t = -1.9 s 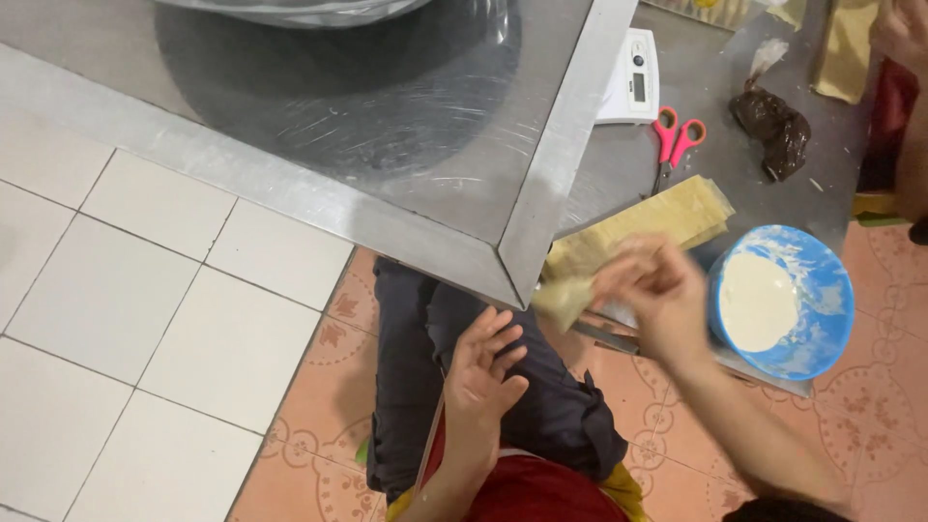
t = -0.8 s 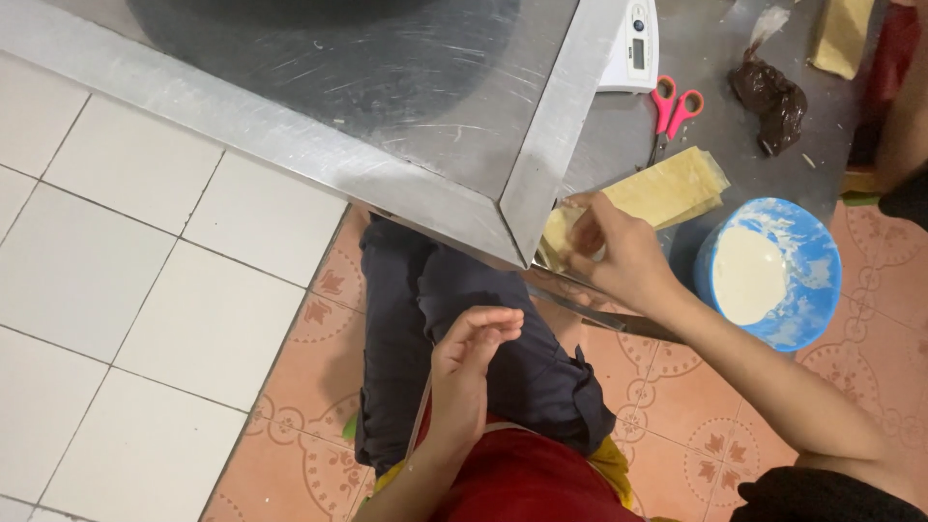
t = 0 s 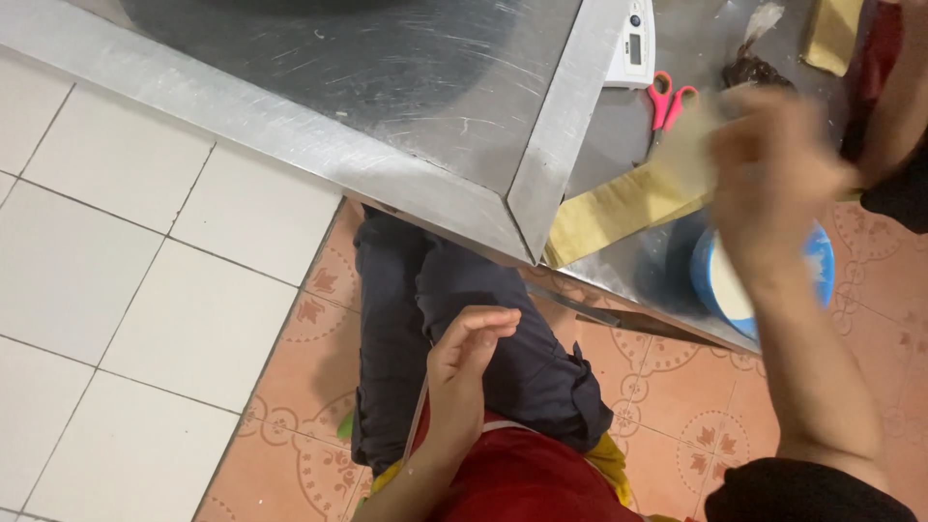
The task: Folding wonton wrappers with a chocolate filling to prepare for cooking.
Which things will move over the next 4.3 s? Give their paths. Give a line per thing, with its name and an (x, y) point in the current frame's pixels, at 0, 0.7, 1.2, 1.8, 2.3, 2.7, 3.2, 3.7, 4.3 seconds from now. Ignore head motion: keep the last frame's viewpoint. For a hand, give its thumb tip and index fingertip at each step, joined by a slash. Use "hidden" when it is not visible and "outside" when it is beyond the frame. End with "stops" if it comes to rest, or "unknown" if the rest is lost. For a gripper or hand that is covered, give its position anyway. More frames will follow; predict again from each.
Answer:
thin yellow wonton wrapper: (684, 152) (535, 385) (597, 464) (627, 436) (589, 451) (600, 428) (589, 398) (581, 429) (599, 430)
left hand: (493, 329)/(509, 321) (534, 384)/(547, 351) (572, 462)/(597, 429) (562, 436)/(574, 405) (554, 429)/(516, 347) (573, 443)/(599, 393) (556, 417)/(584, 376) (546, 409)/(565, 382) (569, 443)/(586, 394)
right hand: (732, 120)/(739, 101) (615, 461)/(624, 406) (660, 423)/(710, 387) (597, 483)/(630, 346) (595, 435)/(624, 367) (627, 396)/(666, 363) (588, 409)/(640, 380) (645, 459)/(697, 465) (627, 407)/(657, 362)

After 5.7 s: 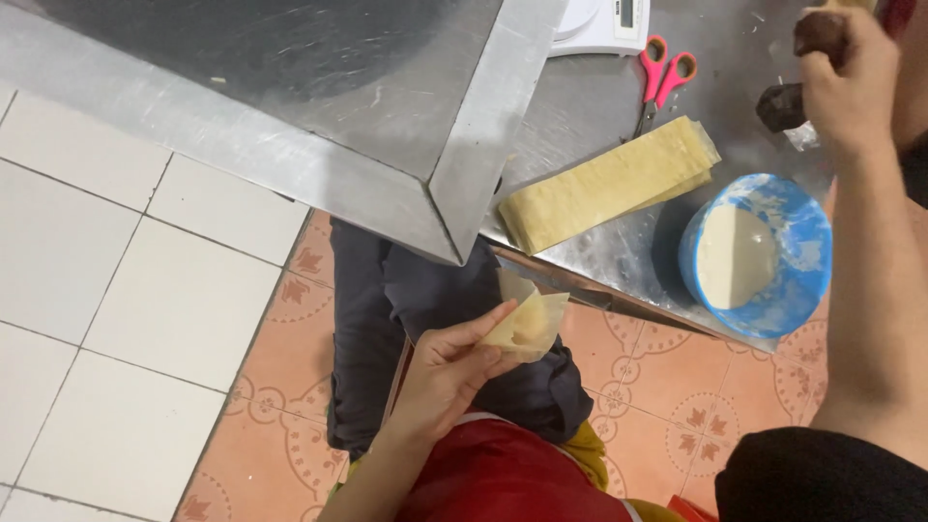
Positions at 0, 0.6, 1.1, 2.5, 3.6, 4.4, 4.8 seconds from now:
thin yellow wonton wrapper: (526, 322) (538, 375) (538, 424) (555, 447) (578, 466) (561, 412) (547, 397)
piping bag of chocolate: (805, 75) (607, 426) (585, 499) (798, 114) (750, 165) stops
left hand: (497, 350)/(511, 307) (519, 418)/(533, 352) (510, 463)/(534, 397) (514, 476)/(530, 422) (551, 480)/(568, 439) (543, 420)/(552, 372) (534, 398)/(541, 354)
right hand: (811, 61)/(805, 40) (614, 390)/(579, 335) (607, 425)/(575, 392) (774, 121)/(813, 76) outside/(666, 494) (671, 399)/(675, 379) (768, 268)/(735, 246)

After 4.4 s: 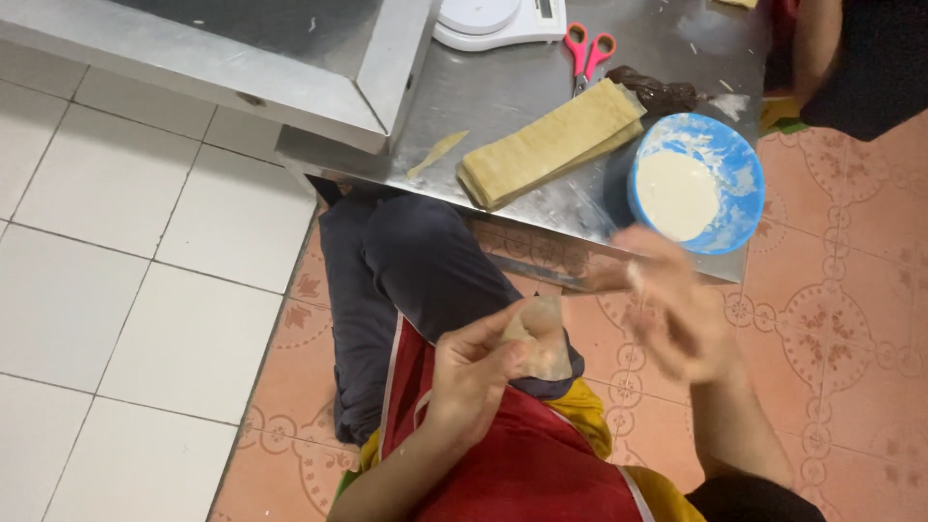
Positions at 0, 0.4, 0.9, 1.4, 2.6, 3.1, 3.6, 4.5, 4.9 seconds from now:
thin yellow wonton wrapper: (538, 339) (526, 332) (539, 336) (540, 321) (529, 371) (520, 341) (521, 335) (537, 353) (522, 318)
left hand: (522, 347)/(527, 306) (513, 331)/(516, 295) (531, 345)/(533, 306) (518, 341)/(514, 301) (523, 333)/(563, 341) (502, 339)/(521, 313) (518, 362)/(540, 330) (516, 345)/(531, 348) (530, 352)/(495, 278)
right hand: (633, 309)/(622, 272) (722, 214)/(688, 199) (582, 298)/(549, 298) (592, 327)/(597, 248) (545, 410)/(550, 398) (591, 337)/(575, 349) (550, 374)/(594, 295) (566, 353)/(592, 287) (580, 311)/(612, 248)

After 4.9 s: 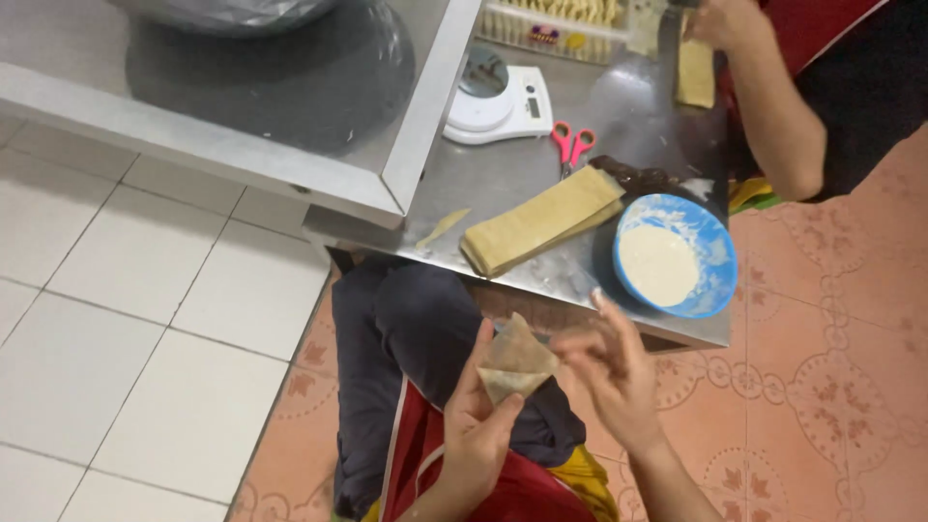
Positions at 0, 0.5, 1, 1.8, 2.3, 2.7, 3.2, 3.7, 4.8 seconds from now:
thin yellow wonton wrapper: (515, 362) (511, 357) (510, 363) (495, 374) (527, 390) (504, 374) (522, 391) (508, 420) hidden
left hand: (523, 395)/(489, 326) (518, 389)/(503, 328) (509, 391)/(506, 333) (496, 375)/(449, 298) (527, 420)/(502, 324) (507, 379)/(518, 353) (520, 398)/(532, 374) (536, 444)/(542, 408) (455, 335)/(459, 319)
right hand: (570, 356)/(594, 296) (666, 279)/(637, 260) (582, 362)/(553, 351) (536, 435)/(561, 400) (544, 399)/(580, 339) (563, 356)/(544, 355) (566, 370)/(565, 327) (542, 443)/(543, 386) outside

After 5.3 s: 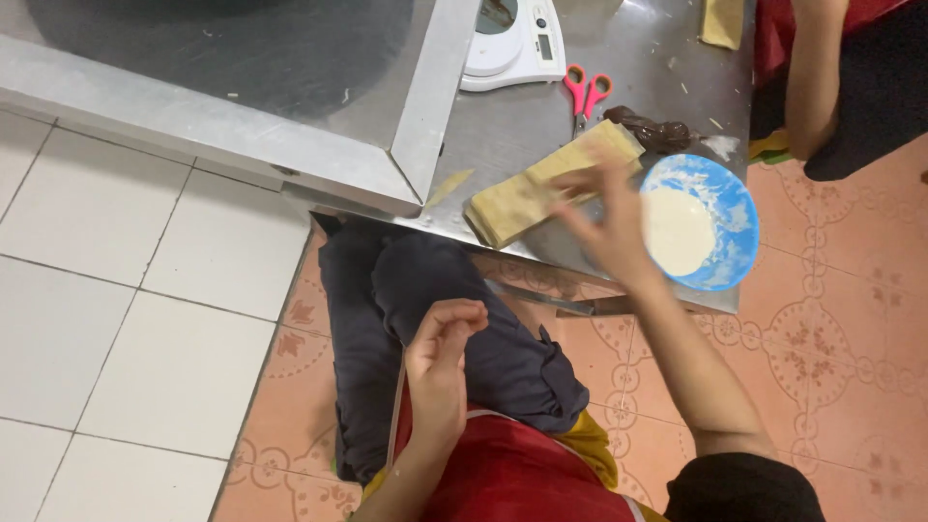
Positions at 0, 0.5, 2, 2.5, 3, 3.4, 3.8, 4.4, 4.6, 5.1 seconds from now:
thin yellow wonton wrapper: hidden (573, 182) (665, 190) (510, 366) (561, 429) (569, 386) (560, 426) (509, 395) (508, 407) (561, 405)
left hand: (464, 320)/(476, 313) (473, 336)/(488, 328) (480, 342)/(516, 340) (521, 404)/(530, 356) (529, 440)/(553, 408) (529, 412)/(534, 371) (510, 412)/(465, 335) (465, 402)/(502, 352) (470, 407)/(495, 366) (542, 424)/(561, 371)
right hand: (553, 204)/(586, 145) (513, 223)/(508, 188) (633, 240)/(645, 232) (586, 389)/(595, 318) (605, 380)/(633, 330) (550, 415)/(556, 317) (570, 433)/(567, 340) (573, 456)/(590, 366) (552, 462)/(568, 413) (588, 381)/(611, 324)

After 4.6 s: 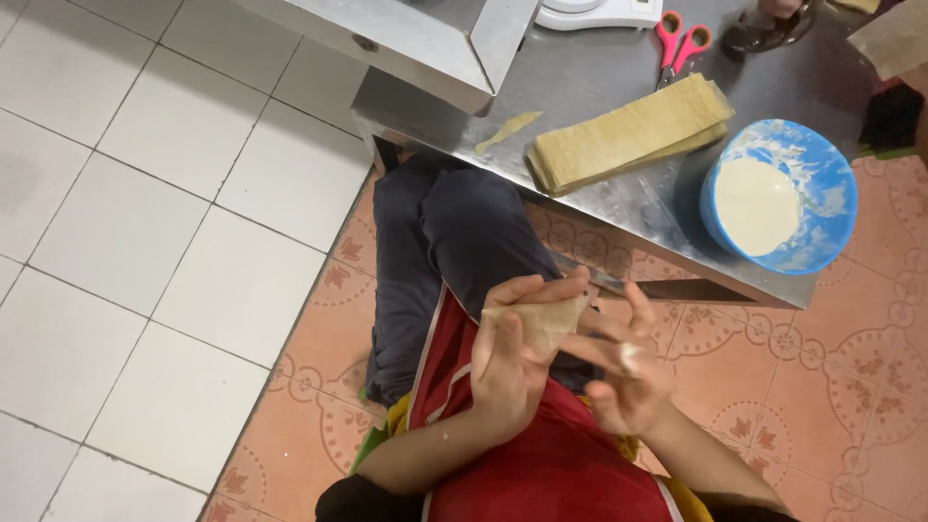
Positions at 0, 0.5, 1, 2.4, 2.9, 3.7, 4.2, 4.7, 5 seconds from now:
thin yellow wonton wrapper: (545, 323) (599, 337) (553, 259) (580, 288) (576, 287) (593, 284) (597, 307) stops
piping bag of chocolate: (763, 29) (763, 29) (763, 29) (688, 196) (678, 178) (738, 107) (769, 71) stops
left hand: (505, 316)/(536, 282) (575, 355)/(603, 306) (523, 284)/(538, 245) (557, 324)/(578, 263) (550, 323)/(572, 265) (553, 306)/(569, 263) (564, 332)/(576, 291) (581, 335)/(600, 301) (581, 335)/(594, 288)
right hand: (582, 387)/(609, 333) (631, 318)/(667, 259) (785, 54)/outside (612, 230)/(620, 172) (608, 228)/(610, 174) (708, 115)/(756, 43) (715, 340)/(721, 257) (674, 350)/(696, 284) (650, 364)/(661, 323)

